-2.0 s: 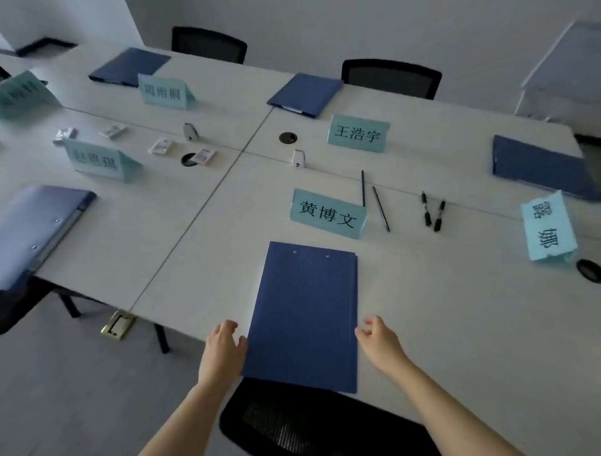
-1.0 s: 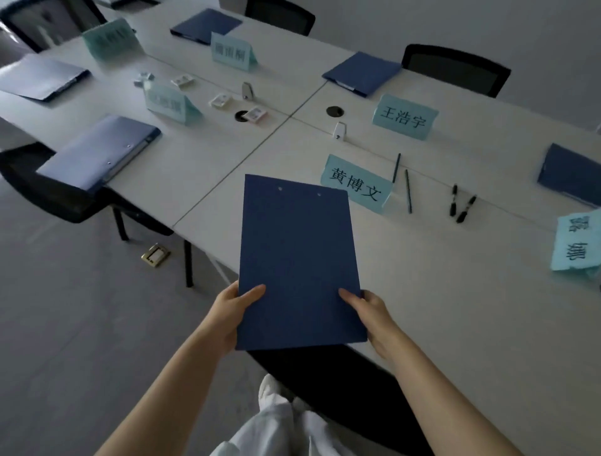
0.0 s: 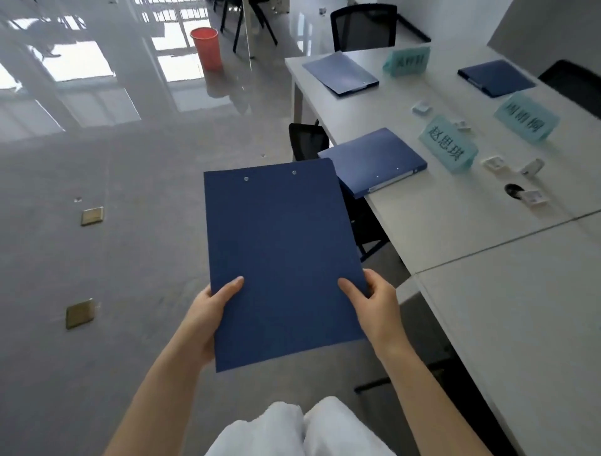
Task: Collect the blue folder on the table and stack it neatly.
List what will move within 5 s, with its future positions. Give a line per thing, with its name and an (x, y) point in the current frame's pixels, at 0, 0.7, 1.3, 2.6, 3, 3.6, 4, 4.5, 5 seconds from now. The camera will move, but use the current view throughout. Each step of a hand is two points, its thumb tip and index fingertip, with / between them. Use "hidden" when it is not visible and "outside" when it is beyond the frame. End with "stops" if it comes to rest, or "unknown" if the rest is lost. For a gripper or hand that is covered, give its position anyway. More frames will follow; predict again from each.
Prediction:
blue folder: (280, 260) (289, 133) (285, 127) (232, 98) hidden hidden hidden hidden hidden
blue folder: (374, 160) (374, 160) (377, 164) (239, 114) (207, 97) (231, 58) (251, 36) (267, 19) (298, 2)
left hand: (243, 276)/(247, 276) (268, 137)/(268, 146) (267, 124)/(265, 136) (214, 99)/(215, 107) (177, 71)/(179, 77) (211, 31)/(212, 42) (232, 4)/(232, 13) outside outside
right hand: (341, 278)/(341, 276) (362, 179)/(360, 180) (363, 170)/(361, 179) (277, 93)/(272, 84) (232, 71)/(237, 78) (255, 28)/(254, 36) (274, 9)/(272, 15) outside/(282, 2) (319, 28)/(317, 28)

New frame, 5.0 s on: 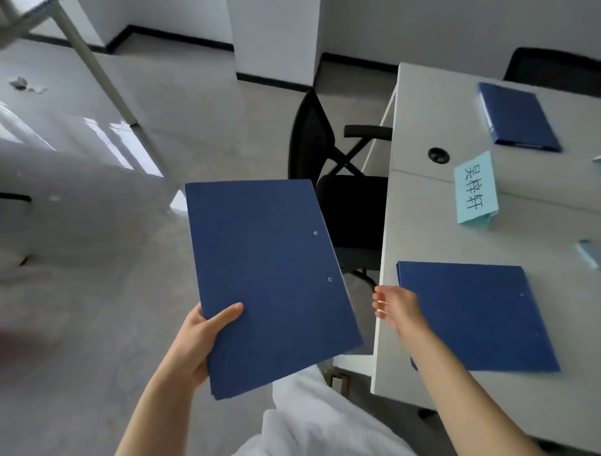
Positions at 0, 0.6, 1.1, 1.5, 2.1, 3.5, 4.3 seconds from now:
blue folder: (266, 282) (255, 232) (235, 236) (228, 238) (221, 233) hidden hidden
blue folder: (474, 315) (464, 315) (414, 320) (413, 320) (406, 277) (196, 93) (218, 27)
left hand: (250, 311)/(247, 293) (237, 246)/(237, 239) (213, 244)/(216, 238) (204, 243)/(208, 237) (198, 237)/(202, 231) (151, 82)/(163, 89) outside
right hand: (382, 296)/(376, 295) (381, 316)/(392, 290) (359, 347)/(360, 345) (366, 360)/(362, 369) (369, 311)/(384, 302) (254, 82)/(258, 103) (246, 15)/(246, 31)

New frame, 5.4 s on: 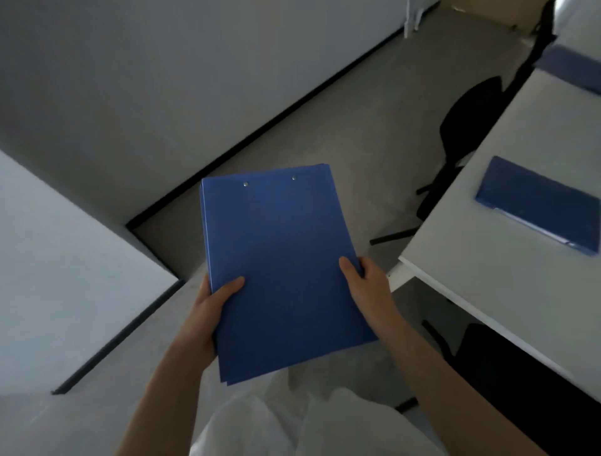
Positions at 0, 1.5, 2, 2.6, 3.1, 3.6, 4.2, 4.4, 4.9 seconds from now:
blue folder: (285, 269) (415, 76) (443, 60) (446, 66) (444, 66) (452, 61) hidden hidden hidden
blue folder: (542, 204) (539, 199) (506, 202) (495, 198) (500, 188) (527, 137) (444, 82) (430, 76) (421, 43)
left hand: (245, 279)/(236, 261) (405, 57)/(400, 60) (437, 46)/(439, 45) (444, 50)/(446, 53) (441, 48)/(443, 50) (447, 45)/(448, 43) (441, 32)/(432, 43) (428, 32)/(423, 37) outside/(415, 5)
right hand: (342, 256)/(342, 269) (472, 161)/(492, 170) (440, 167)/(462, 172) (454, 168)/(445, 176) (467, 148)/(456, 163) (501, 91)/(503, 115) (464, 77)/(464, 80) (450, 75)/(453, 80) (455, 28)/(448, 40)

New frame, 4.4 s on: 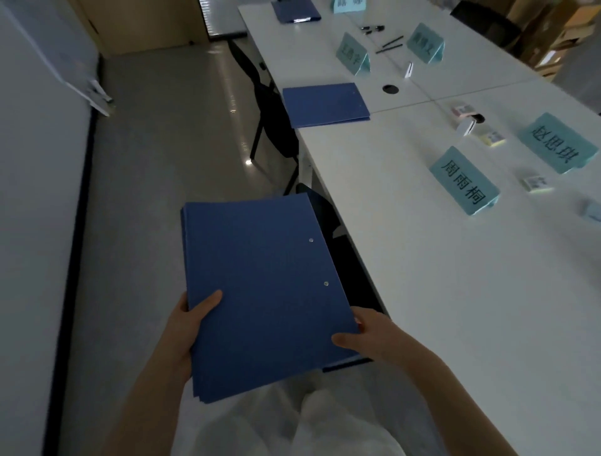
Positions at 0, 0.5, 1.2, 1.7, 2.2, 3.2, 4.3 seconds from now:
blue folder: (268, 293) (176, 219) (192, 111) (209, 80) (213, 47) (236, 44) hidden
blue folder: (326, 104) (326, 104) (326, 104) (326, 104) (326, 104) (327, 85) (224, 38)
left hand: (223, 291)/(214, 282) (128, 213)/(135, 214) (162, 103)/(161, 107) (185, 67)/(182, 68) (195, 40)/(197, 41) (219, 34)/(222, 36) (191, 11)/(195, 32)
right hand: (330, 336)/(328, 318) (233, 216)/(237, 229) (232, 108)/(233, 123) (246, 79)/(245, 97) (282, 112)/(289, 122) (298, 82)/(313, 80) (244, 29)/(244, 24)

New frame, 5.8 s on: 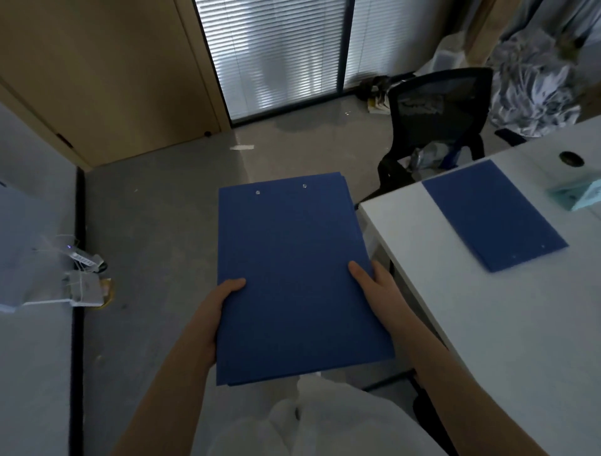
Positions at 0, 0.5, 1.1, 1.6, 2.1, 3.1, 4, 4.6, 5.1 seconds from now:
blue folder: (299, 277) (278, 180) (305, 125) (373, 99) (388, 97) (391, 73) (391, 48) (422, 24) (442, 10)
blue folder: (494, 214) (494, 214) (494, 214) (494, 214) (481, 215) (478, 168) (413, 66) (440, 42) outside
left hand: (249, 282)/(257, 285) (241, 163)/(244, 172) (278, 98)/(282, 105) (357, 70)/(359, 81) (380, 69)/(381, 76) (386, 43)/(386, 54) (386, 19)/(387, 25) outside/(417, 5) outside
right hand: (348, 261)/(348, 263) (314, 160)/(315, 170) (342, 116)/(337, 133) (433, 138)/(433, 147) (421, 174)/(437, 177) (458, 126)/(436, 132) (408, 62)/(413, 61) (454, 23)/(458, 26) outside

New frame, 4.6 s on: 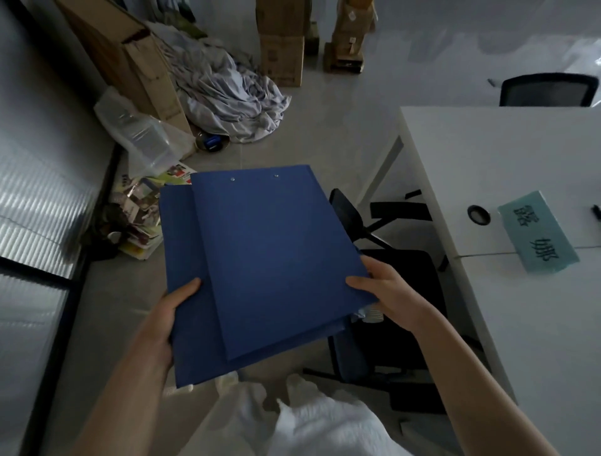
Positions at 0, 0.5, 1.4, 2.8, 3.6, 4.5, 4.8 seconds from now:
blue folder: (246, 280) (191, 196) (267, 92) hidden hidden hidden hidden
blue folder: (280, 256) (258, 140) (285, 90) (412, 57) (490, 87) (467, 99) (472, 111)
left hand: (204, 280)/(213, 281) (163, 189)/(166, 185) (240, 82)/(252, 91) (401, 16)/(403, 23) (496, 44)/(502, 61) (489, 81)/(496, 79) (489, 90)/(508, 99)
right hand: (346, 278)/(337, 263) (245, 165)/(243, 139) (254, 105)/(246, 96) (438, 37)/(442, 49) (498, 80)/(503, 95) (454, 88)/(465, 101) (465, 96)/(475, 113)

